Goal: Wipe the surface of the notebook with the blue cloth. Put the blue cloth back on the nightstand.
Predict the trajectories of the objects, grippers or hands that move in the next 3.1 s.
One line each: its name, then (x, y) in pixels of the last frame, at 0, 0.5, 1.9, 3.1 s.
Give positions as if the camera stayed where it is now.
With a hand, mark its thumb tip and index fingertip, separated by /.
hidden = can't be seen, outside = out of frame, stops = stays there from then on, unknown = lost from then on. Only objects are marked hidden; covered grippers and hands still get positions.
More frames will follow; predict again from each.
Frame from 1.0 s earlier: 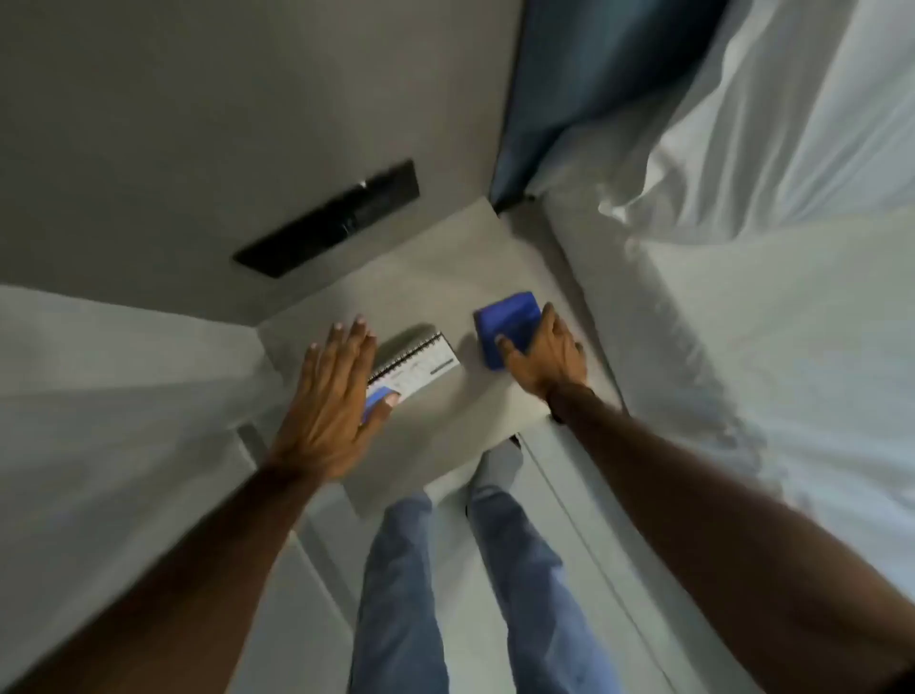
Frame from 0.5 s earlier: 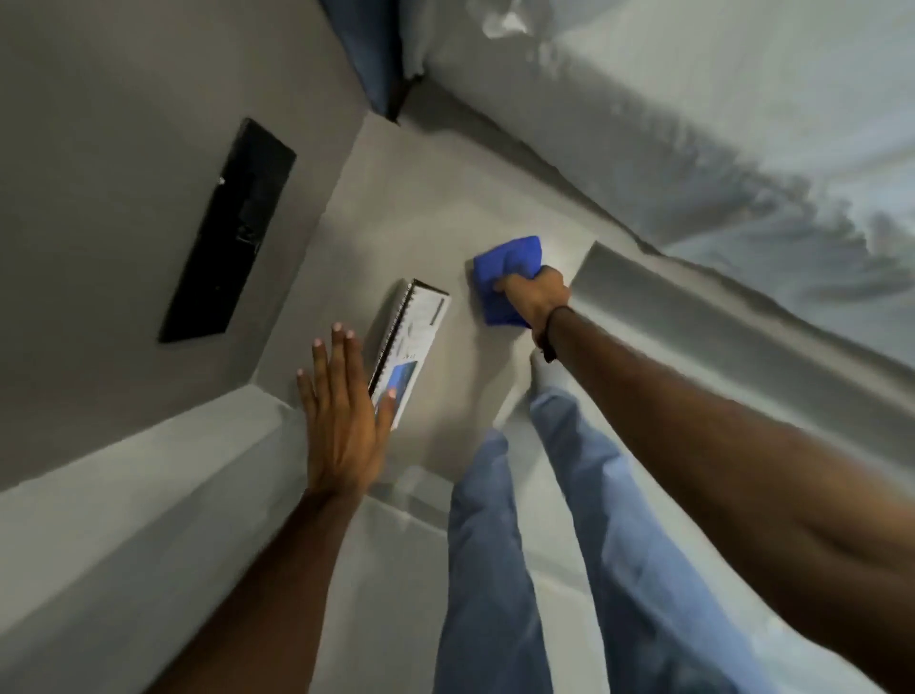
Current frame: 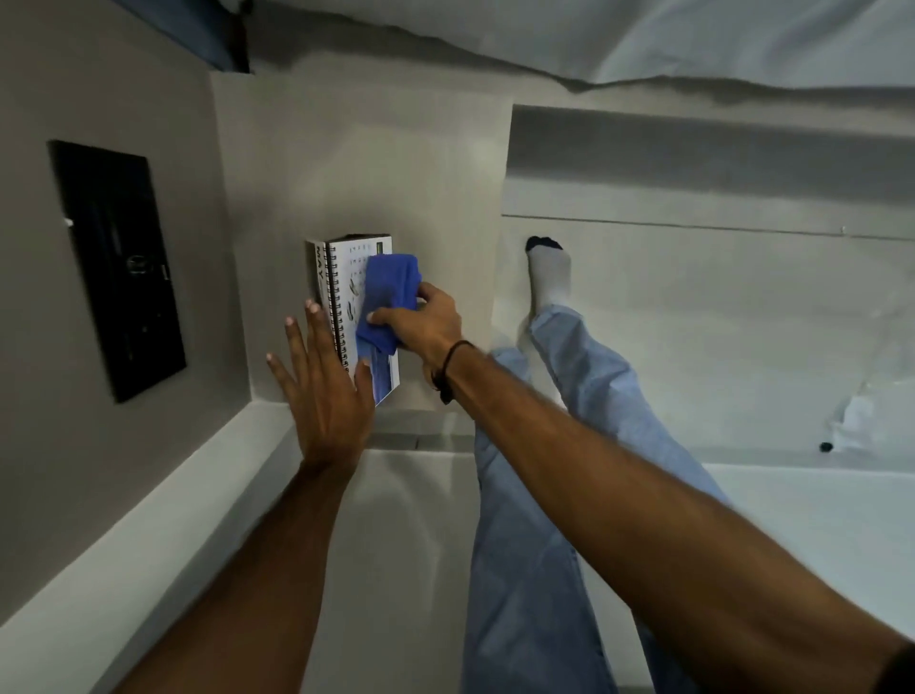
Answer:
blue cloth: (389, 298) (380, 272) (387, 265) (340, 149)
white spiral notebook: (359, 318) (359, 318) (359, 318) (342, 335)
left hand: (363, 359)/(310, 310) (366, 355)/(306, 309) (366, 359)/(311, 309) (332, 420)/(350, 417)
right hand: (368, 316)/(396, 296) (356, 293)/(381, 286) (364, 283)/(384, 277) (316, 243)/(354, 253)

